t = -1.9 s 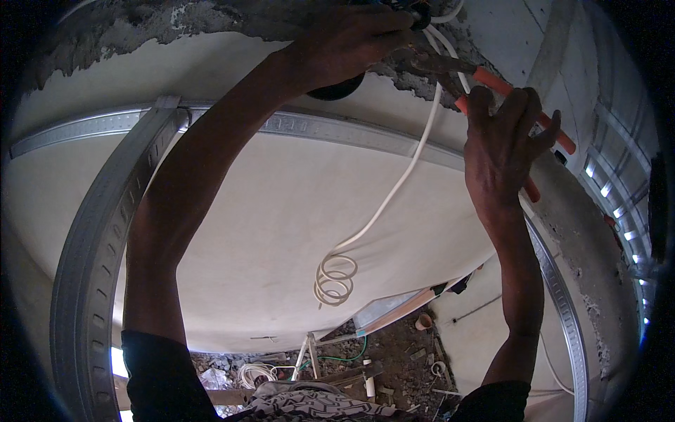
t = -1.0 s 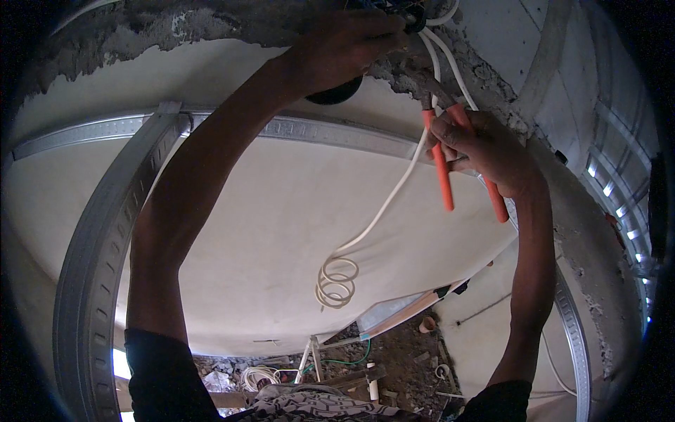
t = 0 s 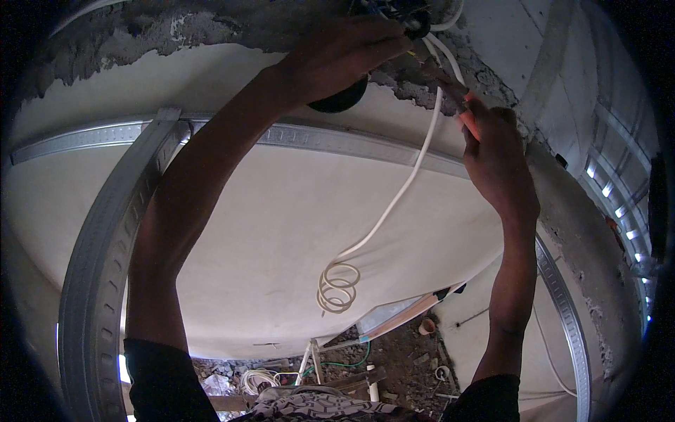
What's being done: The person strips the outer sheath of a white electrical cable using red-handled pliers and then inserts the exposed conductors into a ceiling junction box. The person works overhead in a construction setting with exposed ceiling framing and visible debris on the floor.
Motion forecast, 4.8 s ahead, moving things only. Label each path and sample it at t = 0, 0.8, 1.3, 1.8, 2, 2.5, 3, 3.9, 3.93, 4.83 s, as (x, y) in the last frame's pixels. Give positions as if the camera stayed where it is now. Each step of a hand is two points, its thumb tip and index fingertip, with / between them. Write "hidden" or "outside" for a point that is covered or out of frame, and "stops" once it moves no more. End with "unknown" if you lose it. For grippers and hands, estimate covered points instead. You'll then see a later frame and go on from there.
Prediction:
red-handled pliers: (469, 122) (477, 109) (465, 116) (475, 109) (476, 110) (468, 111) (470, 113) (465, 142) (470, 142) (478, 116)
left hand: (378, 59)/(407, 46) (378, 63)/(415, 57) (372, 66)/(400, 48) (380, 64)/(410, 46) (382, 63)/(413, 44) (381, 66)/(407, 41) (384, 64)/(410, 42) (382, 62)/(416, 53) stops
right hand: (469, 127)/(470, 102) (469, 123)/(469, 94) (459, 124)/(465, 103) (475, 116)/(466, 94) (474, 114)/(465, 91) (468, 118)/(464, 90) (468, 118)/(466, 96) (446, 146)/(449, 151) (450, 143)/(456, 142) (474, 130)/(476, 94)

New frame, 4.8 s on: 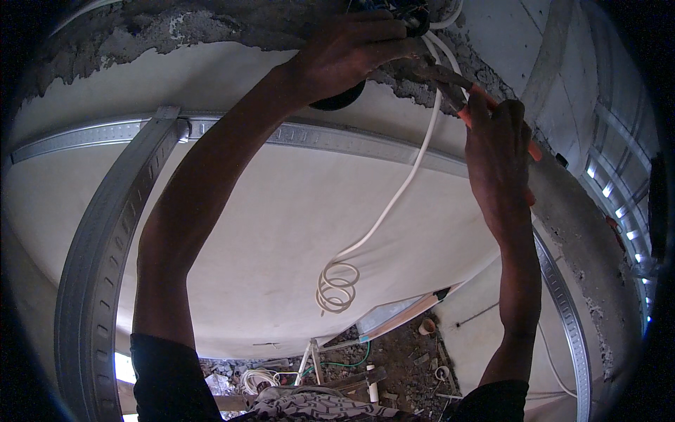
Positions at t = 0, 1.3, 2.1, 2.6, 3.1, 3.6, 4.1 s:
red-handled pliers: (478, 114) (458, 138) (435, 155) (435, 156) (403, 154) (395, 151) (391, 157)
bunch of thin electrical wire ends: (416, 56) (405, 51) (413, 51) (402, 50) (389, 50) stops
left hand: (384, 63)/(417, 47) (382, 55)/(412, 44) (378, 53)/(405, 43) (372, 51)/(400, 41) (362, 48)/(393, 39) (361, 49)/(392, 38) (351, 47)/(388, 38)
right hand: (474, 128)/(476, 92) (436, 130)/(432, 141) (428, 141)/(398, 127) (447, 123)/(399, 105) (427, 118)/(369, 85) (401, 98)/(362, 108) (410, 122)/(353, 111)

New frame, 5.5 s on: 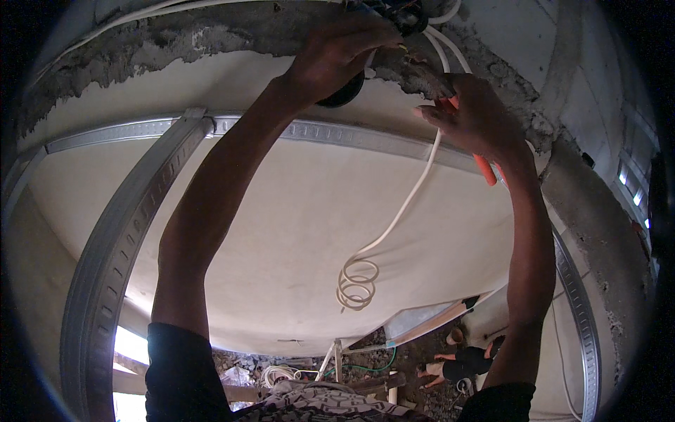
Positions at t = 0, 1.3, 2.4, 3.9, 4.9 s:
red-handled pliers: (454, 108) (387, 382) hidden (512, 71) (516, 41)
bunch of thin electrical wire ends: (402, 47) (394, 32) hidden (411, 33) (413, 34)
left hand: (373, 51)/(396, 41) (386, 38)/(394, 31) (330, 11)/outside (385, 44)/(404, 30) (396, 39)/(405, 31)
right hand: (420, 108)/(444, 102) (374, 365)/(376, 370) (383, 353)/(384, 355) (536, 96)/(498, 37) (540, 42)/(468, 14)

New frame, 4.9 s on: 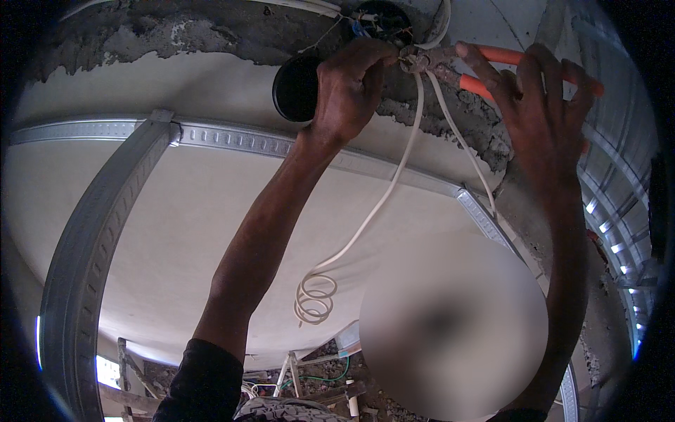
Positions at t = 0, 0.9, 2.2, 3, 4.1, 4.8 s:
red-handled pliers: (498, 78) (479, 93) (482, 109) (486, 84) (477, 92) (464, 120)
right hand: (518, 79)/(461, 49) (506, 108)/(478, 62) (492, 130)/(479, 87) (513, 88)/(467, 47) (503, 105)/(473, 64) (460, 114)/(463, 123)

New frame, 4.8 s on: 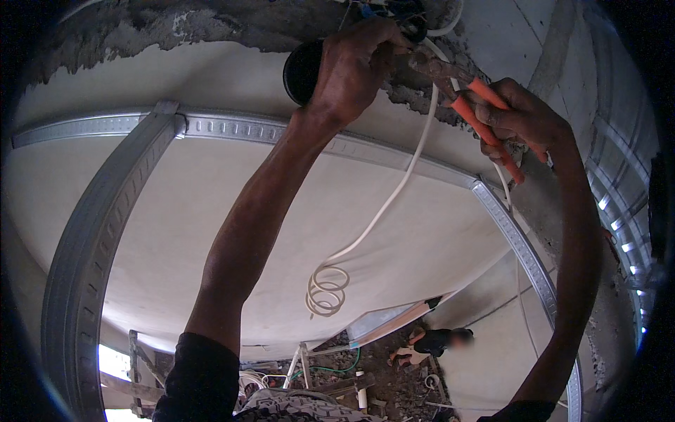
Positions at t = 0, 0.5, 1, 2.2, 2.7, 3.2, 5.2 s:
red-handled pliers: (480, 109) (472, 121) (475, 100) (471, 105) (463, 119) (449, 188) (364, 332)
bunch of thin electrical wire ends: (411, 49) (405, 49) (408, 51) (404, 47) (405, 46) (401, 45) (384, 34)
left hand: (392, 50)/(400, 43) (390, 50)/(399, 41) (391, 49)/(401, 43) (386, 48)/(396, 44) (389, 50)/(396, 45) (389, 50)/(393, 38) (373, 44)/(383, 28)
right hand: (476, 103)/(479, 112) (469, 132)/(464, 130) (489, 117)/(477, 71) (455, 116)/(464, 119) (458, 128)/(439, 127) (442, 186)/(424, 176) (362, 331)/(352, 325)

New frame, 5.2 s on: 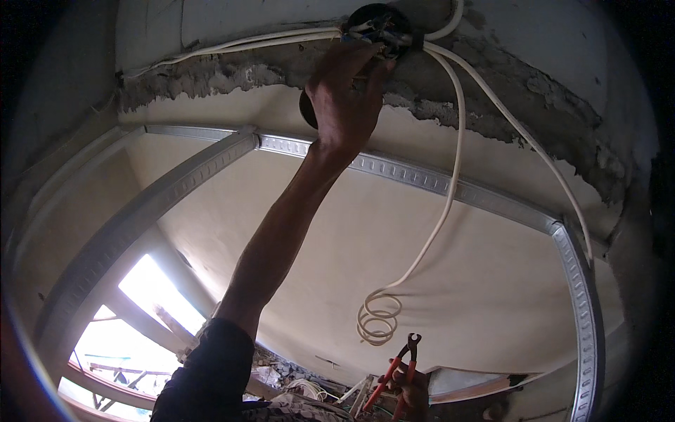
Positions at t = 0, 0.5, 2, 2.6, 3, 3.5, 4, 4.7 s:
red-handled pliers: (400, 375) (397, 372) (467, 137) (474, 120) (491, 119) (496, 124) (510, 91) (468, 135)
bunch of thin electrical wire ends: (384, 53) (379, 55) (399, 59) (392, 64) (396, 62) (392, 65) (402, 59) (398, 62)
left hand: (381, 65)/(377, 48) (373, 68)/(378, 54) (378, 65)/(388, 52) (373, 64)/(390, 52) (374, 62)/(389, 53) (372, 66)/(385, 53) (383, 66)/(392, 52) (378, 66)/(392, 53)
right hand: (397, 372)/(393, 363) (396, 370)/(392, 355) (441, 140)/(455, 126) (459, 127)/(465, 112) (470, 125)/(479, 109) (477, 149)/(487, 125) (532, 92)/(483, 38) (442, 138)/(457, 133)

